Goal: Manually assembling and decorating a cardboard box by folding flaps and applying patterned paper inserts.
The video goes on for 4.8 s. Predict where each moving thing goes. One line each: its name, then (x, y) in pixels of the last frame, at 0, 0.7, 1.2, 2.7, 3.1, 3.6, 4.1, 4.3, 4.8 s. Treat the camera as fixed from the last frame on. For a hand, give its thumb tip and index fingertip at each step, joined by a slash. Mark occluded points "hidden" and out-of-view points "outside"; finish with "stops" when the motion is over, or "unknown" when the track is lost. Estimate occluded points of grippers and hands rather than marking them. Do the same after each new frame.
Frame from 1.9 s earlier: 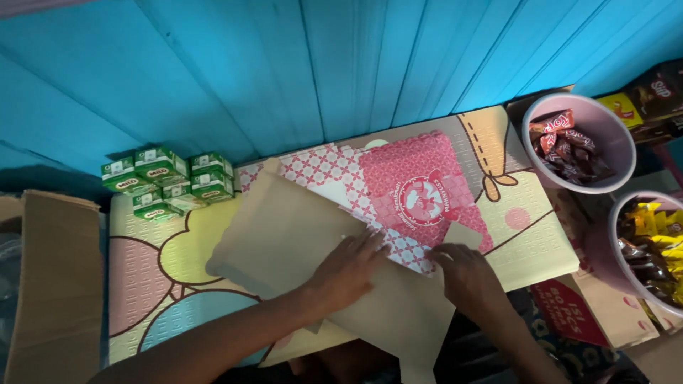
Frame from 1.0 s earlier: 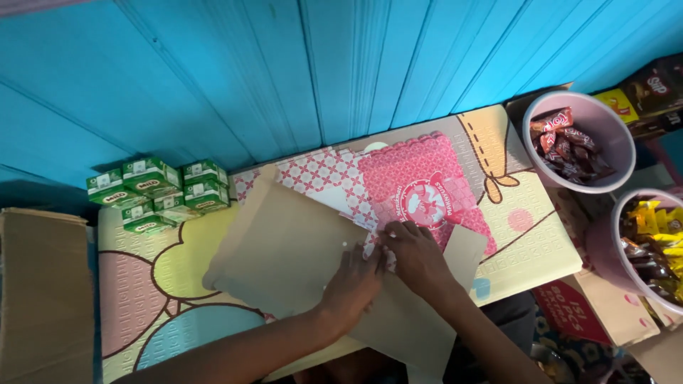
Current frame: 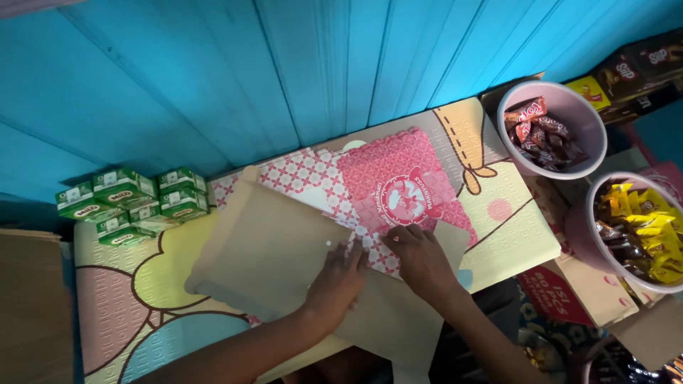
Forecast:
flat cardboard box blank with pink patterned outside: (329, 269) (328, 269) (328, 269) (341, 272) (402, 262) (380, 246) (353, 243) (357, 240) (355, 233)
left hand: (347, 295)/(360, 248) (350, 297)/(359, 247) (349, 297)/(359, 248) (367, 281)/(378, 258) (387, 315)/(399, 290) (361, 289)/(361, 272) (331, 315)/(319, 296) (337, 328)/(340, 320) (319, 312)/(321, 310)
right hand: (404, 258)/(383, 237) (416, 264)/(397, 243) (423, 268)/(403, 246) (405, 249)/(399, 248) (485, 278)/(471, 267) (397, 304)/(398, 279) (374, 313)/(360, 275) (375, 307)/(370, 301) (369, 287)/(370, 287)

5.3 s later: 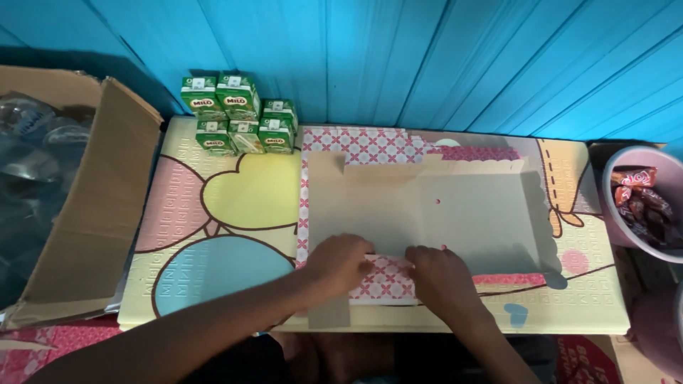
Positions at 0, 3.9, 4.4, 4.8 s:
flat cardboard box blank with pink patterned outside: (425, 224) (416, 230) (414, 222) (411, 222)
left hand: (366, 270)/(371, 265) (328, 272)/(325, 241) (340, 285)/(327, 253) (338, 283)/(320, 241)
right hand: (413, 272)/(416, 269) (423, 273)/(422, 271) (386, 289)/(393, 268) (361, 273)/(375, 239)

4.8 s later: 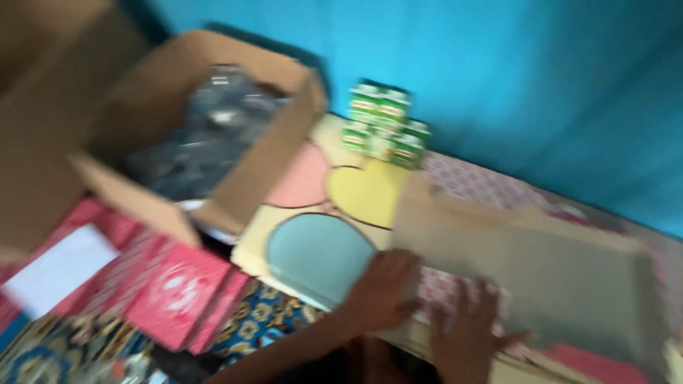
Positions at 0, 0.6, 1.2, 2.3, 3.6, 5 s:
flat cardboard box blank with pink patterned outside: (510, 279) (449, 204) (435, 193) (499, 270) (504, 265) (506, 265)
left hand: (421, 305)/(418, 261) (398, 265)/(393, 235) (427, 279)/(424, 248) (423, 305)/(419, 262) (430, 297)/(427, 245) (430, 297)/(427, 245)
right hand: (438, 309)/(462, 283) (317, 276)/(315, 257) (315, 271)/(314, 253) (420, 350)/(440, 321) (445, 357)/(442, 316) (484, 366)/(486, 323)

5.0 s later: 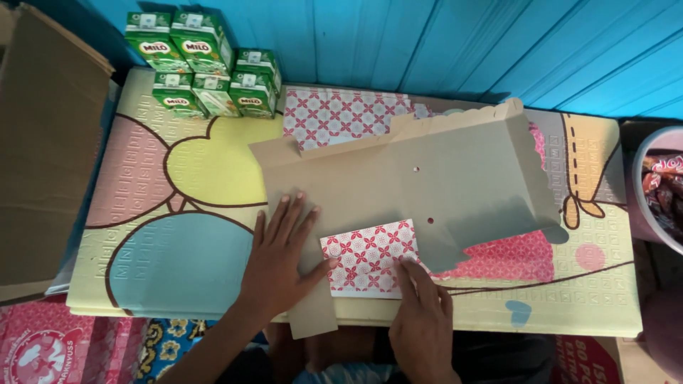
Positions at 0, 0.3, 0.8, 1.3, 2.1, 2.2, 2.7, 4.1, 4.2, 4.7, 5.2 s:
right hand: (405, 307)/(396, 266) (409, 308)/(406, 266) (406, 307)/(400, 265) (392, 309)/(382, 269) (374, 310)/(360, 275) (371, 313)/(355, 278) (353, 313)/(332, 281) (364, 314)/(344, 281) (367, 312)/(346, 279) (373, 309)/(358, 275) (386, 306)/(374, 272)

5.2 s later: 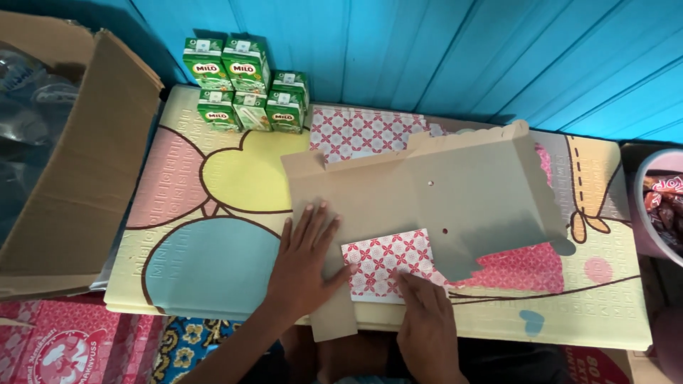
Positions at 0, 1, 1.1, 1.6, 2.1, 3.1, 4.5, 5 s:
left hand: (354, 268)/(336, 218) (352, 268)/(336, 219) (352, 268)/(336, 220) (336, 258)/(337, 223) stops
right hand: (408, 312)/(397, 278) (423, 310)/(421, 273) (413, 307)/(413, 272) (356, 343)/(391, 298) (344, 294)/(371, 250) (342, 351)/(387, 313) (343, 329)/(378, 288) (348, 347)/(386, 314)

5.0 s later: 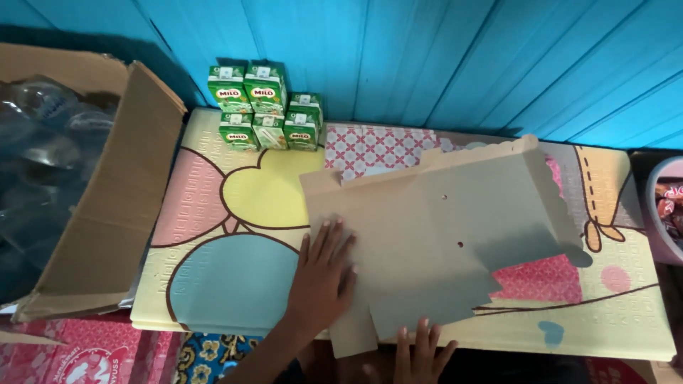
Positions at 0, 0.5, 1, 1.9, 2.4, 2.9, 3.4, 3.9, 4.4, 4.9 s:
right hand: (366, 358)/(403, 325) (360, 335)/(385, 287) (359, 293)/(379, 251) (359, 323)/(387, 276) (350, 293)/(374, 252) (355, 331)/(390, 288) (357, 349)/(392, 310) (355, 333)/(382, 287) (352, 284)/(371, 243) (338, 323)/(361, 268)

